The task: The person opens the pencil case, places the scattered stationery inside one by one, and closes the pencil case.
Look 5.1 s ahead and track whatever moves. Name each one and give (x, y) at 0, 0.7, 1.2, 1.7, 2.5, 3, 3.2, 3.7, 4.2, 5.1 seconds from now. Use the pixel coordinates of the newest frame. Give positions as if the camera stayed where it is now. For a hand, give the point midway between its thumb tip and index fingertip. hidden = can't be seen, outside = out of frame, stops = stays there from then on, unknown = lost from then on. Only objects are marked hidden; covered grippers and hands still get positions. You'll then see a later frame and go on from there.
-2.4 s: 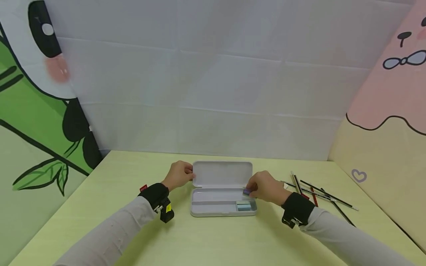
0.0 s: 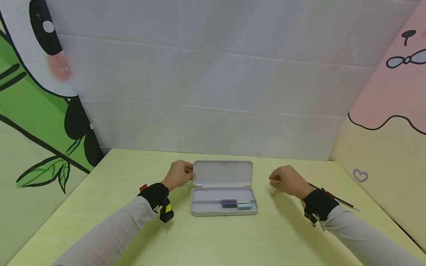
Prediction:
beige eraser: (274, 188) (272, 192) (271, 191) (255, 190) (225, 196) (211, 203) (211, 205) (212, 205) stops
right hand: (264, 183) (266, 191) (265, 190) (251, 189) (219, 196) (204, 204) (203, 205) (205, 206) (204, 205) (254, 177)

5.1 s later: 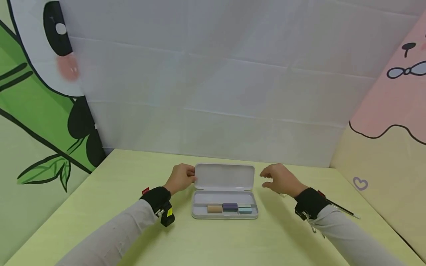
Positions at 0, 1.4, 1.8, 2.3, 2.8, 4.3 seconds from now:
orange-brown eraser: hidden (268, 183) (257, 183) (235, 188) (199, 199) (198, 207)
right hand: (255, 181) (258, 187) (247, 188) (225, 193) (195, 199) (193, 207)

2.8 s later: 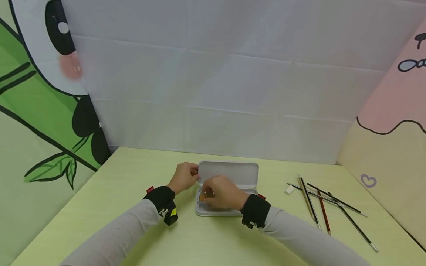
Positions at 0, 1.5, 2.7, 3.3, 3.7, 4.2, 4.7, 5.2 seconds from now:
orange-brown eraser: (203, 197) (202, 205) stops
right hand: (199, 197) (197, 205) (225, 192) (248, 200) (240, 205) (240, 206) (264, 185) (282, 191)

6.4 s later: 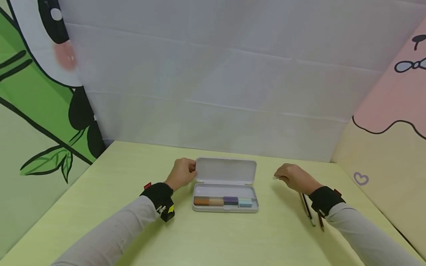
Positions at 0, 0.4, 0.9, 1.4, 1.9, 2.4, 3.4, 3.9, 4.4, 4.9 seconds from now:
white eraser: (276, 178) (265, 179) (253, 188) (246, 202) (245, 205) (244, 206) (246, 207) stops
black striped pencil: (308, 208) (308, 208) (308, 208) (308, 208) (308, 208) (308, 208) (308, 208) (308, 208) (308, 208) (315, 204)
right hand: (270, 178) (260, 180) (248, 189) (243, 203) (243, 205) (242, 205) (239, 204) (268, 193) (296, 191) (299, 195)

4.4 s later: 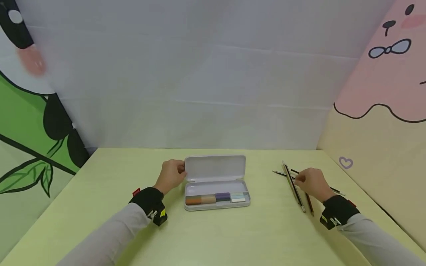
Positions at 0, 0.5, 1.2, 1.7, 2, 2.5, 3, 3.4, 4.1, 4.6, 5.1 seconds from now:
black striped pencil: (294, 188) (295, 190) (291, 182) (275, 175) (258, 171) (235, 165) (224, 179) (223, 187) (210, 201) (209, 205) hidden
right hand: (286, 181) (289, 185) (287, 178) (268, 170) (256, 169) (237, 166) (224, 177) (223, 184) (211, 197) (211, 199) (214, 197)

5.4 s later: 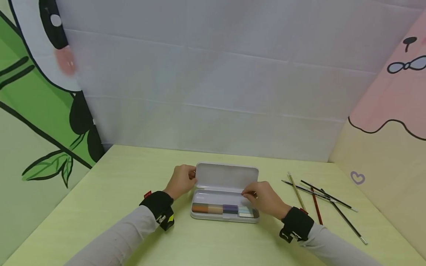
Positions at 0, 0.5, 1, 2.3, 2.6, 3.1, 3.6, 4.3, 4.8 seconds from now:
yellow pencil: (297, 192) (297, 192) (297, 193) (285, 181) (281, 179) (270, 178) (254, 179) (235, 188) (230, 196)
right hand: (238, 195) (281, 184) (290, 191) (275, 177) (272, 175) (261, 174) (245, 176) (228, 188) (224, 195)

